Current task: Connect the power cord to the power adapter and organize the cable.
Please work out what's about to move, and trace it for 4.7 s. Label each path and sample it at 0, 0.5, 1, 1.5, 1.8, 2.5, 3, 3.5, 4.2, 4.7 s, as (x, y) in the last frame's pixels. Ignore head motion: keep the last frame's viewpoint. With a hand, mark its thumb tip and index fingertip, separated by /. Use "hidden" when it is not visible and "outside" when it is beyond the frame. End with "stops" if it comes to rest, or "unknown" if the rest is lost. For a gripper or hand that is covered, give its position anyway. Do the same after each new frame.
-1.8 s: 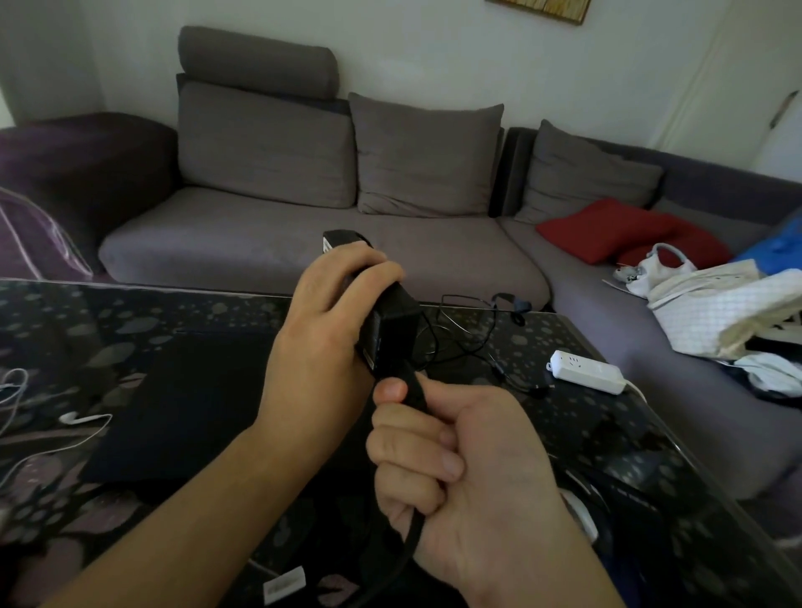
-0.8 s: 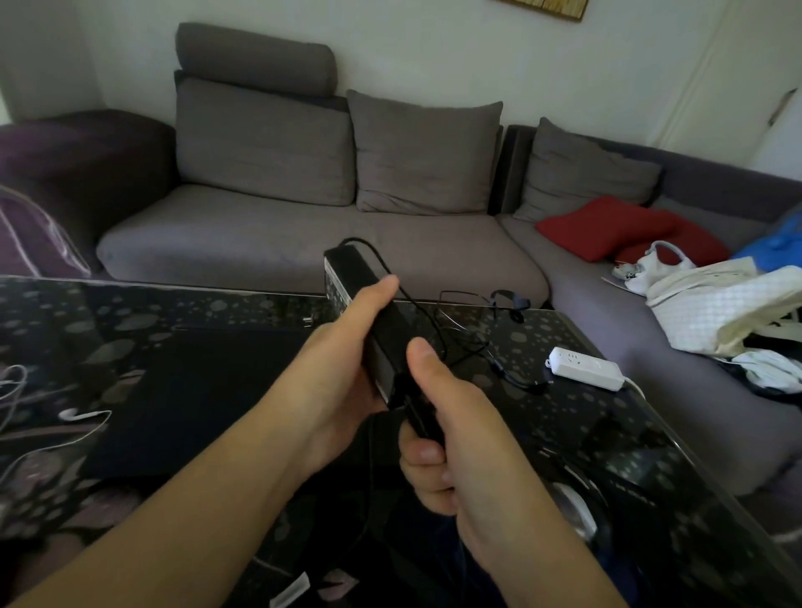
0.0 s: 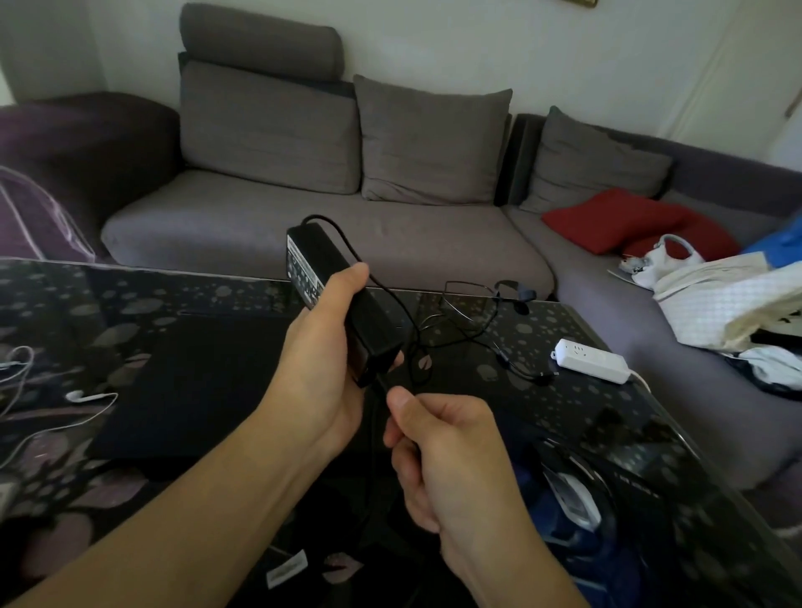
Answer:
black power adapter brick: (345, 301) (332, 293) (320, 318) (318, 308) (317, 314) (371, 287) (448, 322) (453, 341) (453, 338) (482, 322)
black power cord with wall plug: (386, 391) (414, 428) (384, 449) (400, 440) (420, 449) (542, 345) (632, 365) (576, 425) (543, 402) (543, 402)
thin black laptop charging cable: (470, 323) (470, 323) (470, 323) (470, 323) (470, 323) (470, 323) (470, 323) (470, 323) (495, 273) (470, 221)
left hand: (369, 266)/(375, 280) (347, 255)/(362, 270) (348, 287)/(353, 296) (333, 270)/(349, 282) (332, 272)/(352, 288) (374, 241)/(402, 260) (483, 301)/(459, 302) (477, 328)/(470, 328) (477, 323)/(472, 328) (489, 326)/(501, 309)
right hand: (391, 394)/(386, 449) (374, 446)/(382, 445) (353, 460)/(375, 486) (391, 401)/(381, 374) (410, 392)/(406, 413) (621, 283)/(649, 257) (671, 338)/(664, 324) (615, 433)/(618, 450) (503, 310)/(505, 317) (450, 304)/(466, 287)

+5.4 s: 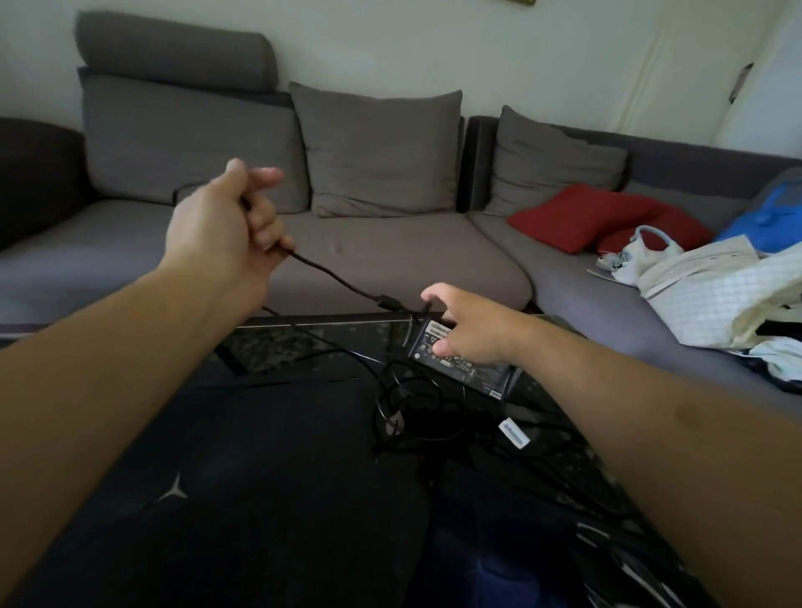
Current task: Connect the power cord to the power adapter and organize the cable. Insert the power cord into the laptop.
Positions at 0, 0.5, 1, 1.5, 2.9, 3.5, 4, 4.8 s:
black power adapter brick: (464, 359) (456, 363) (483, 367) (470, 367) hidden (408, 402) stops
thin black laptop charging cable: (313, 266) (337, 322) (373, 306) (385, 336) (191, 291) outside (105, 247) (250, 324)
left hand: (252, 173)/(284, 185) (377, 364)/(372, 345) (368, 343)/(353, 341) (370, 370)/(363, 358) (183, 282)/(208, 282) outside/(57, 178) (9, 154)/(90, 187) (203, 427)/(183, 369)
right hand: (435, 353)/(424, 302) (438, 352)/(420, 335) (452, 351)/(435, 332) (447, 356)/(425, 335) (348, 321)/(340, 314) (46, 459)/(90, 386) (220, 399)/(213, 396) (278, 366)/(264, 359)

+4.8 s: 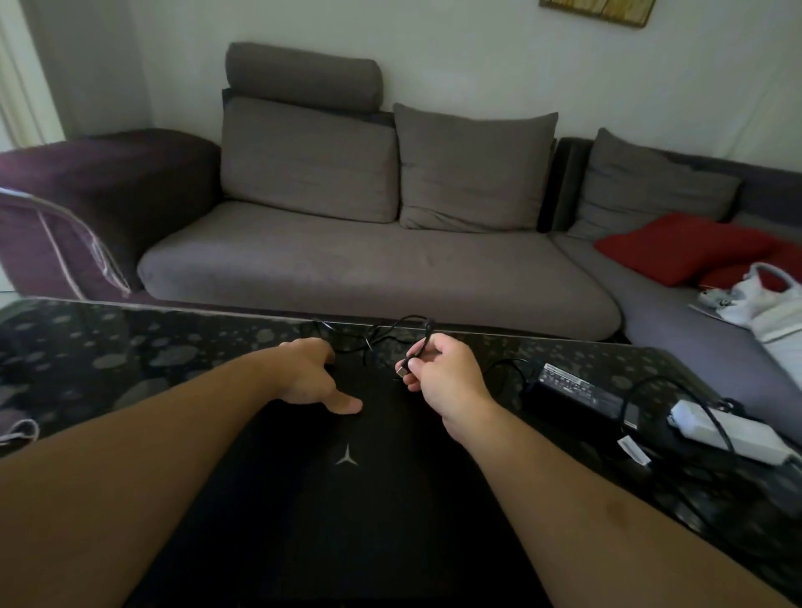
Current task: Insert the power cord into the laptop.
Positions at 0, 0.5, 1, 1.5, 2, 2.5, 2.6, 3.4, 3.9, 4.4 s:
thin black laptop charging cable: (407, 326) (419, 270) (440, 248) (427, 243) (389, 241) (363, 241) (374, 247) (385, 342) stops
black laptop: (347, 460) (359, 463) (367, 502) (372, 524) (378, 526) (379, 527) (378, 526) (377, 499) (364, 455) (351, 464)
left hand: (360, 409)/(331, 357) (364, 388)/(325, 310) (366, 411)/(326, 290) (330, 421)/(290, 342) (342, 413)/(257, 344) (328, 417)/(234, 374) (335, 417)/(259, 355) (333, 374)/(307, 284) (349, 322)/(326, 287) (343, 365)/(321, 349)
right hand: (417, 365)/(408, 357) (400, 295)/(389, 285) (399, 285)/(379, 272) (353, 272)/(323, 258) (302, 281)/(270, 272) (290, 300)/(255, 303) (295, 305)/(262, 305) (566, 307)/(609, 301) (510, 353)/(491, 368) (473, 386)/(498, 405)

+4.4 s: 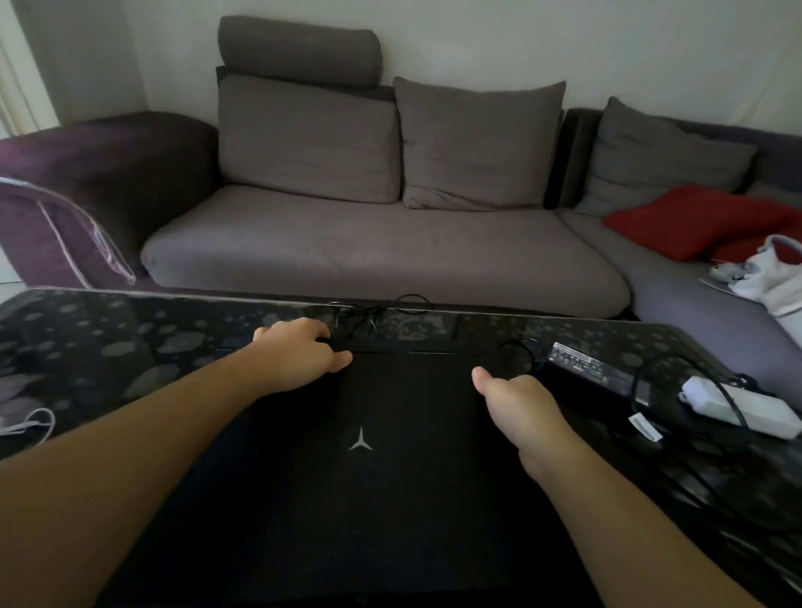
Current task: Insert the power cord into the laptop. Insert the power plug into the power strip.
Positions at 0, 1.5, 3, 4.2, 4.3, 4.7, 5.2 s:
black power cord with wall plug: (714, 382) (714, 382) (714, 382) (784, 526) outside (776, 527) outside
black laptop: (361, 444) (363, 455) (332, 470) (641, 432) stops
left hand: (351, 348)/(329, 332) (392, 472)/(353, 393) (454, 519)/(427, 439) (728, 477)/(743, 488) (737, 469)/(747, 476) (766, 408)/(739, 372) (732, 402)/(704, 381)
right hand: (482, 366)/(507, 385) (482, 419)/(514, 392) (474, 564)/(512, 441) outside outside (760, 406)/(741, 395) outside/(800, 382)

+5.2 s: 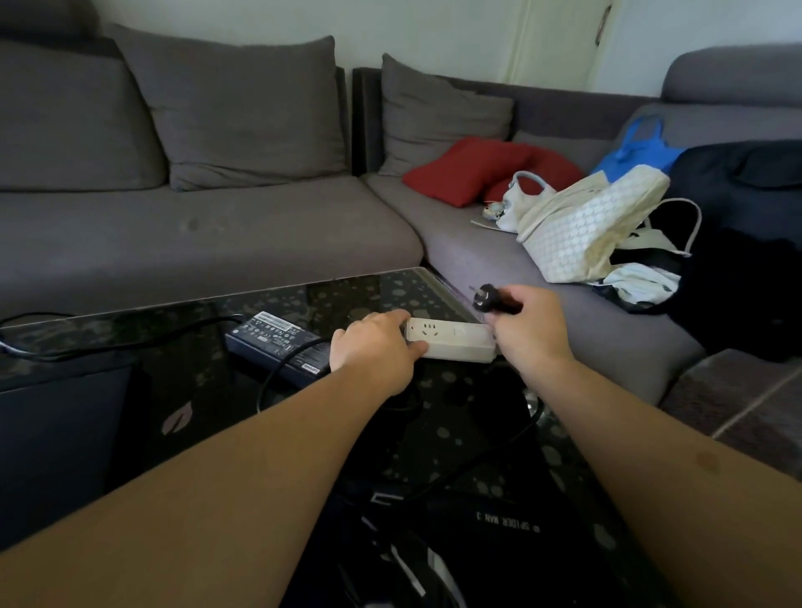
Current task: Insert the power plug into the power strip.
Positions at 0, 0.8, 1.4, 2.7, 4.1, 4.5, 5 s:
black power cord with wall plug: (495, 449) (507, 444) (477, 440) (467, 448) (459, 454) (423, 487) (443, 480)
left hand: (424, 336)/(409, 320) (424, 334)/(411, 324) (422, 336)/(406, 323) (422, 335)/(406, 322) (427, 342)/(411, 332) (275, 381)/(266, 394) (311, 415)/(319, 411)
right hand: (486, 314)/(478, 299) (464, 296)/(461, 290) (452, 304)/(444, 304) (439, 310)/(432, 317) (433, 318)/(428, 318) (430, 325)/(445, 288) (487, 427)/(482, 438)

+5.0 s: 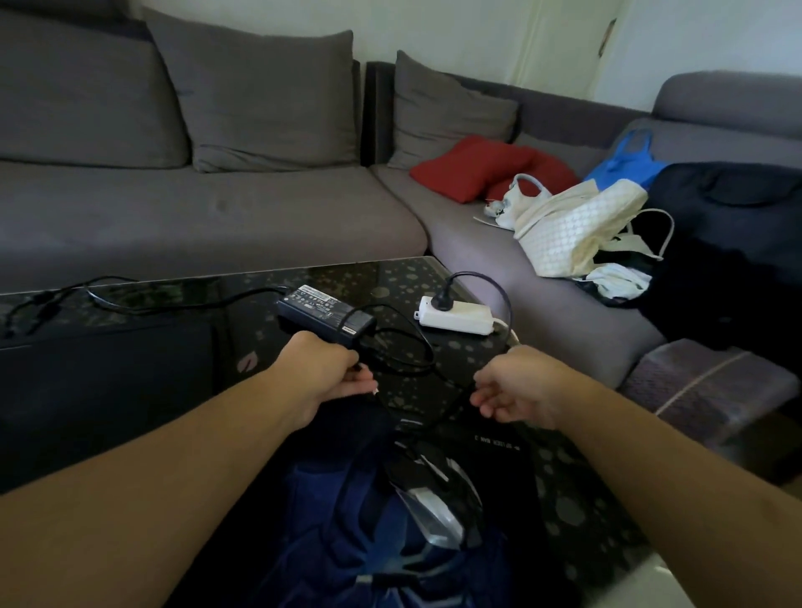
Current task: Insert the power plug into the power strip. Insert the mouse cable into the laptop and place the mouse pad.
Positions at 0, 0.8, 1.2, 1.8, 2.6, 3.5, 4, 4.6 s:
black power cord with wall plug: (457, 399) (422, 342) (416, 370) stops
black and silver wired mouse: (436, 498) (436, 498) (429, 478) (264, 414) outside (101, 448) (210, 539) (139, 566)
left hand: (355, 362)/(360, 360) (329, 354)/(341, 324) (343, 440)/(344, 413) (266, 419)/(298, 436) outside outside outside (108, 555)/(86, 548)
right hand: (484, 379)/(480, 387) (447, 355)/(442, 357) (436, 436)/(454, 442) (230, 496)/(239, 441) (170, 300)/(176, 204) outside outside/(127, 539) (307, 535)/(313, 543)

